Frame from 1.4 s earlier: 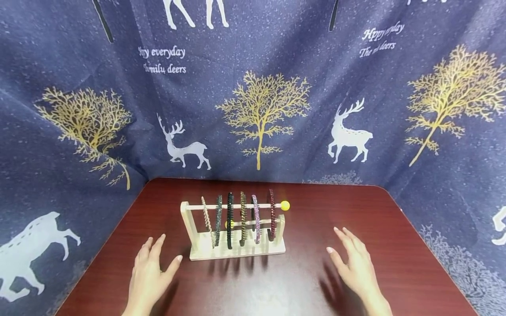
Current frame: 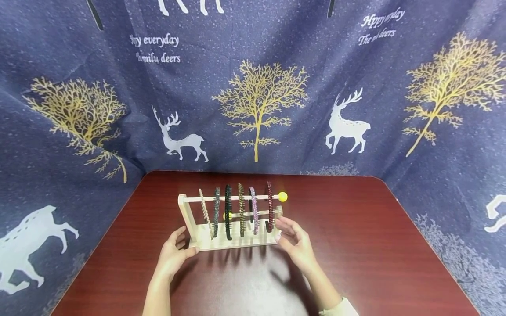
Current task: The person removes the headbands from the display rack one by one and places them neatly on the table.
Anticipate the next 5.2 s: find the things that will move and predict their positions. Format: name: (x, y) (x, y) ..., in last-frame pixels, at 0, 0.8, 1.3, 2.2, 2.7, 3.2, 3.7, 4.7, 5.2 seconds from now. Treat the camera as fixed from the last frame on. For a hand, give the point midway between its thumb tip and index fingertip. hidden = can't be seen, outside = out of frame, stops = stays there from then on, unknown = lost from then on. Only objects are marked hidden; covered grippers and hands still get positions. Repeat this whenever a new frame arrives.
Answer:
dark red beaded headband: (270, 205) (270, 206) (273, 197) (307, 180) (312, 184) (307, 187) (300, 186) (290, 188) (288, 188)
right hand: (277, 229) (267, 233) (270, 225) (302, 209) (309, 209) (305, 212) (299, 208) (287, 210) (288, 208)

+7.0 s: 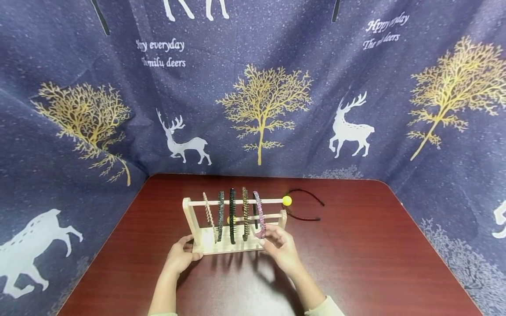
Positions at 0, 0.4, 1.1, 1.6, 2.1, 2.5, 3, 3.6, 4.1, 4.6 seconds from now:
lilac glitter headband: (260, 211) (266, 198) (282, 189) (295, 182) (296, 170) (313, 170) (327, 185) (339, 190) (343, 191) (334, 193)
right hand: (260, 237) (264, 227) (280, 223) (292, 219) (291, 210) (304, 206) (323, 211) (337, 214) (342, 214) (343, 214)

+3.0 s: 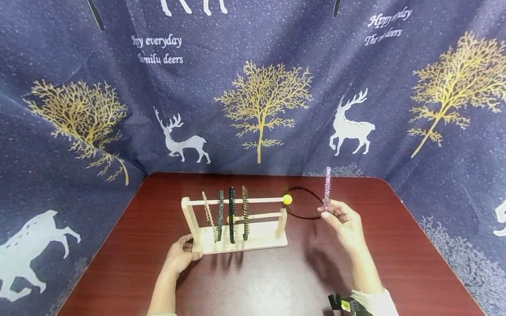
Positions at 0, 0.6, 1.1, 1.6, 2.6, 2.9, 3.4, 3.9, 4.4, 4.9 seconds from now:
lilac glitter headband: (328, 184) (340, 189) (343, 190) (334, 192) (328, 194) (327, 196) stops
right hand: (324, 210) (338, 212) (343, 212) (343, 212) (337, 215) (335, 215) (330, 214) (325, 211) (310, 220) (285, 228)

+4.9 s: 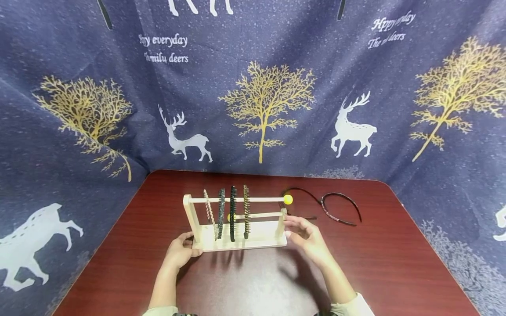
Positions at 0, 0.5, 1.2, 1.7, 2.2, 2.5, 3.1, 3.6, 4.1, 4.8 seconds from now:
gold beaded headband: (247, 208) (247, 208) (247, 208) (247, 204) (251, 197) (262, 190) (285, 184) (305, 183) (321, 183) (351, 188)
right hand: (286, 227) (270, 227) (248, 227) (247, 226) (252, 224) (261, 219) (282, 211) (301, 205) (316, 211) (344, 216)

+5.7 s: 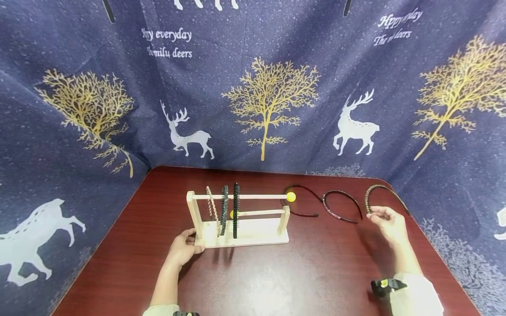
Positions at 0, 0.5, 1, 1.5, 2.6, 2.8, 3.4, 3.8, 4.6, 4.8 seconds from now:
gold beaded headband: (372, 188) (373, 195) (370, 200) stops
right hand: (369, 212) (371, 216) (370, 218) (369, 216) (333, 211) (327, 212) (300, 218) (281, 224) (245, 226) (239, 226)

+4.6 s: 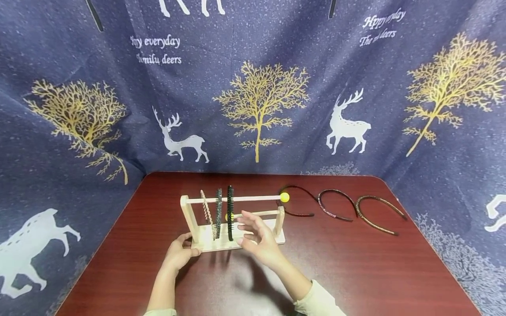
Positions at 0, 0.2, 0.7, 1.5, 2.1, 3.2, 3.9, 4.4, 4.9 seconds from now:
black ridged headband: (230, 209) (230, 209) (230, 210) (253, 191) (297, 173) (321, 204) (298, 223) (290, 228) (290, 227)
right hand: (239, 228) (233, 229) (229, 236) (248, 223) (284, 208) (319, 236) (306, 259) (301, 258) (297, 251)

